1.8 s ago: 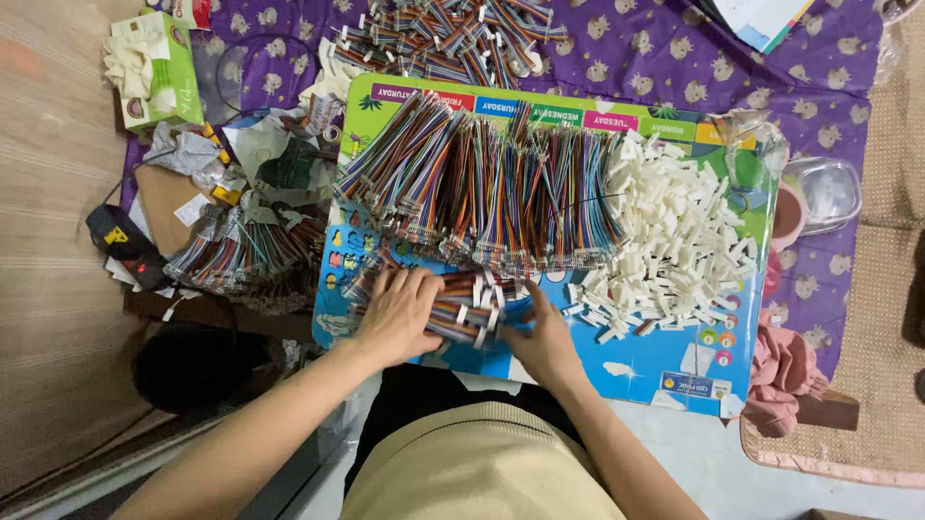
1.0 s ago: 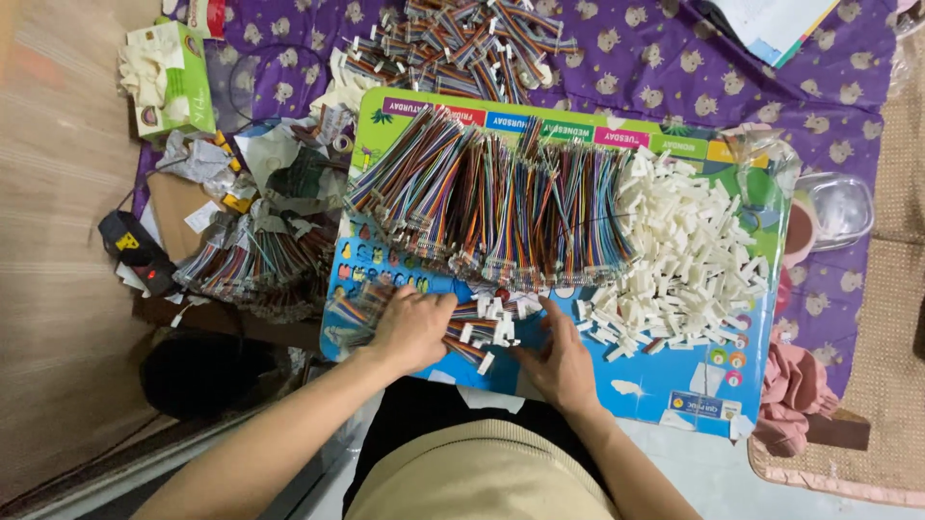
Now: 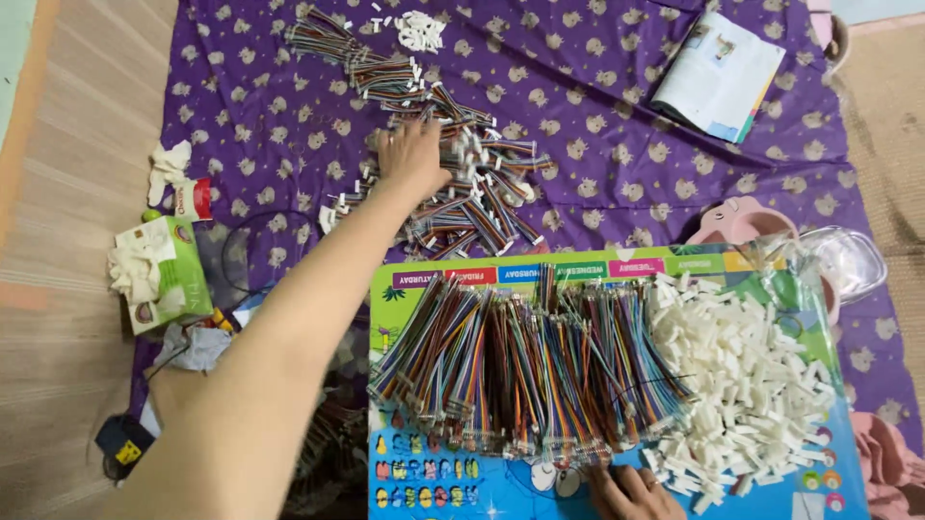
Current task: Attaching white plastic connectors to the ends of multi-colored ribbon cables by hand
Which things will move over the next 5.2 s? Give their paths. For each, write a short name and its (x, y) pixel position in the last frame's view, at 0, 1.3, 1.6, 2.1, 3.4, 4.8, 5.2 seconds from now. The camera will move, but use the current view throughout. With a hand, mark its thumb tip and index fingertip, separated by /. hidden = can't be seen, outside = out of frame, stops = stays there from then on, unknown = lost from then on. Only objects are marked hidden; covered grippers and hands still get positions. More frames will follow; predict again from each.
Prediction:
bunch of ribbon cables with white connectors: (426, 156) (468, 119) stops
handful of white plastic connectors: (726, 378) (708, 310) (711, 308) (717, 368) (564, 495) outside outside
multi-colored ribbon cable: hidden hidden hidden (438, 248) (535, 299) (496, 436) (514, 383)
left hand: (450, 179)/(435, 120) (442, 273)/(420, 267) (425, 263)/(410, 279) (437, 232)/(433, 223) (538, 369)/(541, 388) (533, 393)/(547, 390) (510, 341)/(560, 305)
right hand: (591, 480)/(596, 462) (635, 295)/(649, 282) (670, 274)/(671, 297) (739, 301)/(707, 305) (531, 374)/(541, 407) (535, 413)/(568, 475) (528, 467)/(526, 479)

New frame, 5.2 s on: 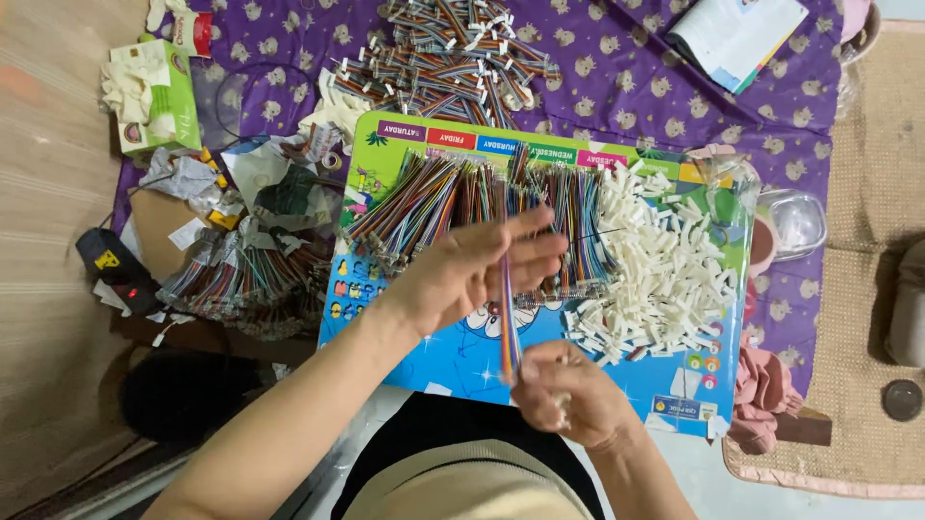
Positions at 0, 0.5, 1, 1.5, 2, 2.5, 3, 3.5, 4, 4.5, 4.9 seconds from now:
handful of white plastic connectors: (561, 404) (574, 379) (588, 351) (576, 350) (569, 331) (566, 332) (560, 364) (557, 368) (559, 357) (567, 372) (584, 381)
multi-colored ribbon cable: (507, 296) (524, 265) (480, 348) (476, 364) (463, 352) (490, 361) (489, 365) (472, 354) (473, 340) (469, 357) (448, 361)
white plastic connector: hidden hidden hidden hidden hidden hidden hidden hidden (544, 324) (547, 348) (542, 355)
left hand: (504, 244)/(547, 218) (528, 314)/(541, 310) (537, 290)/(532, 306) (532, 331)/(531, 337) (514, 309)/(518, 323) (541, 335)/(539, 345) (547, 350)/(547, 358) (539, 347)/(538, 354) (534, 328)/(533, 335) (534, 358)/(535, 360) (513, 373)/(513, 376)
right hand: (522, 378)/(521, 388) (511, 340)/(518, 363) (544, 319)/(574, 370) (545, 294)/(548, 343) (579, 300)/(549, 284) (561, 296)/(550, 295) (549, 320)/(530, 316) (552, 326)/(532, 316) (545, 316)/(534, 301) (540, 345)/(526, 330) (548, 360)/(539, 345)

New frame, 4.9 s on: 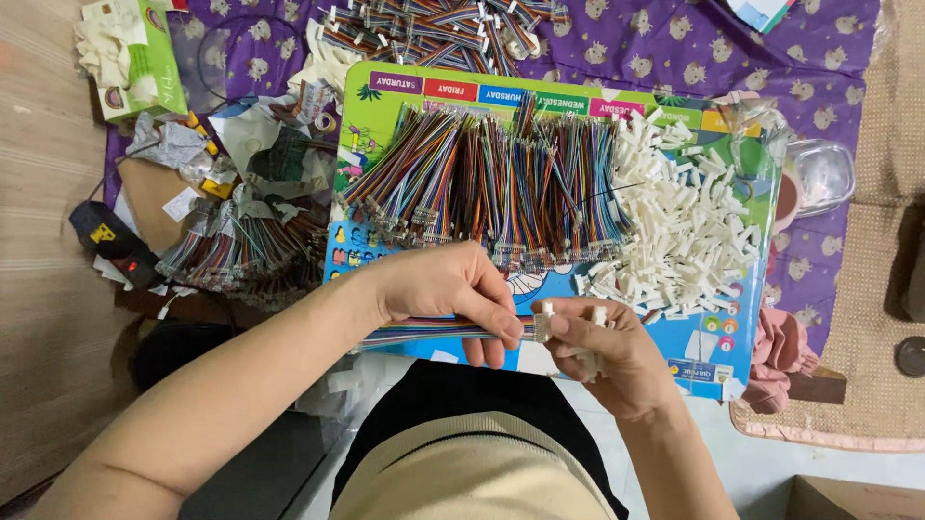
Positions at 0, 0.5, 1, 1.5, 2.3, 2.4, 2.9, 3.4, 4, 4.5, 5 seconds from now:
handful of white plastic connectors: (591, 347) (596, 360) (592, 359) (579, 354) (564, 342) (577, 336) (565, 310) (546, 338) (576, 337) (577, 361) (616, 309)
multi-colored ribbon cable: (445, 329) (448, 338) (448, 345) (461, 331) (425, 313) (418, 305) (383, 299) stops
multi-colored ribbon cable: hidden hidden hidden hidden hidden hidden (503, 200) (523, 240) (554, 223) (513, 252) (496, 332)
white plastic connector: (546, 321) (546, 334) (539, 331) (534, 322) (496, 305) (490, 305) (468, 307) (468, 307) (468, 307) (468, 307) hidden
left hand: (515, 341)/(515, 343) (518, 347)/(516, 350) (518, 344)/(497, 354) (515, 332)/(485, 357) (476, 312)/(477, 328) (464, 293)/(462, 307) (510, 231)/(506, 200) (514, 239)/(535, 257) (570, 287)/(565, 309) (506, 176)/(527, 177) (565, 291)/(571, 292)
right hand: (553, 325)/(543, 309) (553, 340)/(541, 319) (542, 334)/(544, 340) (537, 326)/(531, 330) (534, 302)/(531, 304) (575, 292)/(557, 299) (551, 261)/(536, 262) (528, 285)/(504, 297) (537, 306)/(540, 329) (534, 339)/(519, 348) (582, 269)/(585, 305)

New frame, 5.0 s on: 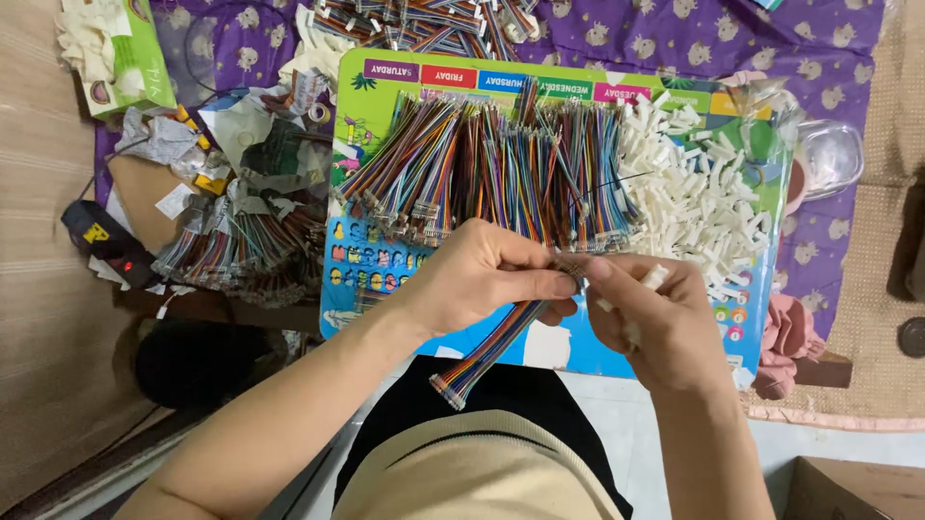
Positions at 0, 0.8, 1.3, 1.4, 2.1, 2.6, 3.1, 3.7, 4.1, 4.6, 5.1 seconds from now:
handful of white plastic connectors: (627, 306) (614, 317) (611, 328) (606, 330) (591, 350) (612, 351) (611, 349) (605, 347) (589, 346) (589, 352) (581, 351)
multi-colored ribbon cable: (503, 332) (492, 341) (489, 351) (493, 348) (489, 331) (467, 345) (464, 323) (461, 322) (462, 331) (476, 339) (500, 326)
white plastic connector: hidden hidden hidden hidden (564, 307) (560, 322) (560, 324) (552, 320) (545, 315) (540, 332) (542, 318)
left hand: (574, 289)/(580, 289) (562, 300)/(564, 314) (566, 314)/(559, 321) (567, 312)/(560, 319) (553, 329)/(554, 334) (540, 341)/(535, 345) (532, 333)/(532, 337) (528, 327)/(523, 338) (530, 324)/(510, 343) (517, 339)/(493, 362) (522, 330)/(502, 350)
right hand: (591, 265)/(594, 303) (575, 266)/(570, 291) (568, 275)/(567, 307) (584, 277)/(581, 318) (571, 294)/(564, 306) (573, 324)/(561, 312) (569, 333)/(557, 315) (558, 325)/(558, 318) (540, 316)/(543, 323) (533, 336)/(539, 341) (539, 319)/(542, 317)

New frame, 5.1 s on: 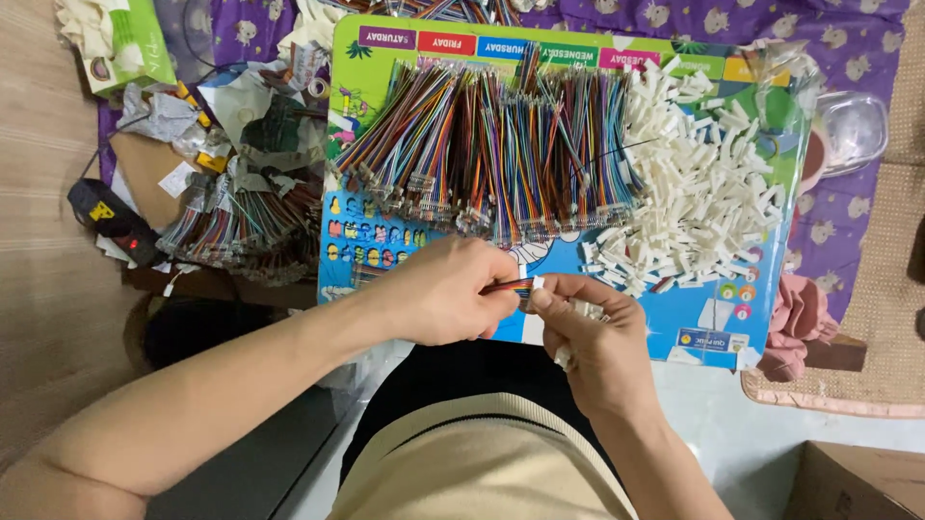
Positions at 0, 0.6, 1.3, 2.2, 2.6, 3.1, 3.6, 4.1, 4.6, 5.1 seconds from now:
handful of white plastic connectors: (578, 325) (572, 318) (572, 334) (574, 341) (598, 339) (590, 316) (582, 300) (579, 291) (571, 319) (606, 323)
multi-colored ribbon cable: (484, 292) (367, 248) stops
multi-colored ribbon cable: hidden hidden (534, 191) (520, 213) (494, 288) (480, 315) (460, 294) (453, 314) (465, 320) (448, 310)
white plastic connector: (536, 290) (467, 275) (467, 275) (467, 275) hidden hidden hidden hidden hidden hidden
left hand: (515, 302)/(495, 322) (492, 249)/(476, 264) (536, 248)/(521, 263) (543, 209)/(554, 226) (570, 230)/(548, 254) (550, 282)/(546, 289) (530, 251)/(528, 269) (522, 289)/(512, 313) (538, 306)/(526, 320) (531, 314)/(521, 324)
right hand: (535, 292)/(539, 291) (570, 253)/(546, 280) (547, 276)/(540, 312) (525, 303)/(544, 350) (577, 248)/(566, 306) (565, 245)/(551, 254) (584, 234)/(545, 217) (569, 258)/(547, 230) (544, 283)/(534, 258) (560, 304)/(545, 285)

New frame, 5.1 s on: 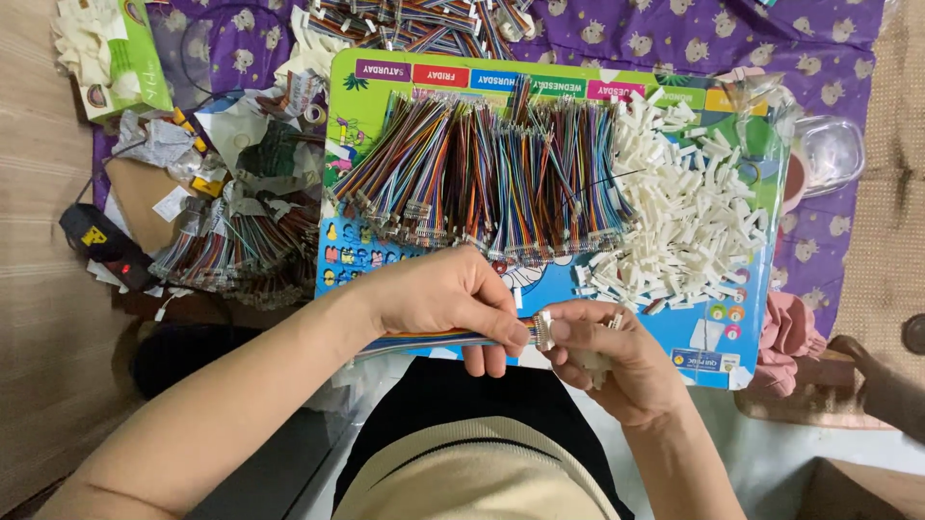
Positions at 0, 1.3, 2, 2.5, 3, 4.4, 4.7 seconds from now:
handful of white plastic connectors: (600, 350) (599, 336) (592, 333) (579, 335) (588, 334) (585, 339) (578, 342)
multi-colored ribbon cable: (445, 339) (436, 337) (476, 312) (479, 309) (477, 313) (485, 326) (493, 327)
white plastic connector: (545, 329) (537, 323) (536, 313) (526, 310) (533, 311) (527, 322) (522, 323)
left hand: (526, 345)/(517, 354) (523, 337)/(503, 355) (515, 329)/(484, 350) (506, 324)/(482, 344) (505, 312)/(503, 340) (508, 322)/(461, 341) (506, 318)/(482, 353)
right hand: (555, 331)/(539, 313) (539, 326)/(540, 325) (539, 315)/(534, 316) (526, 315)/(530, 315) (533, 316)/(536, 312) (531, 325)/(527, 326) (520, 325)/(521, 334)

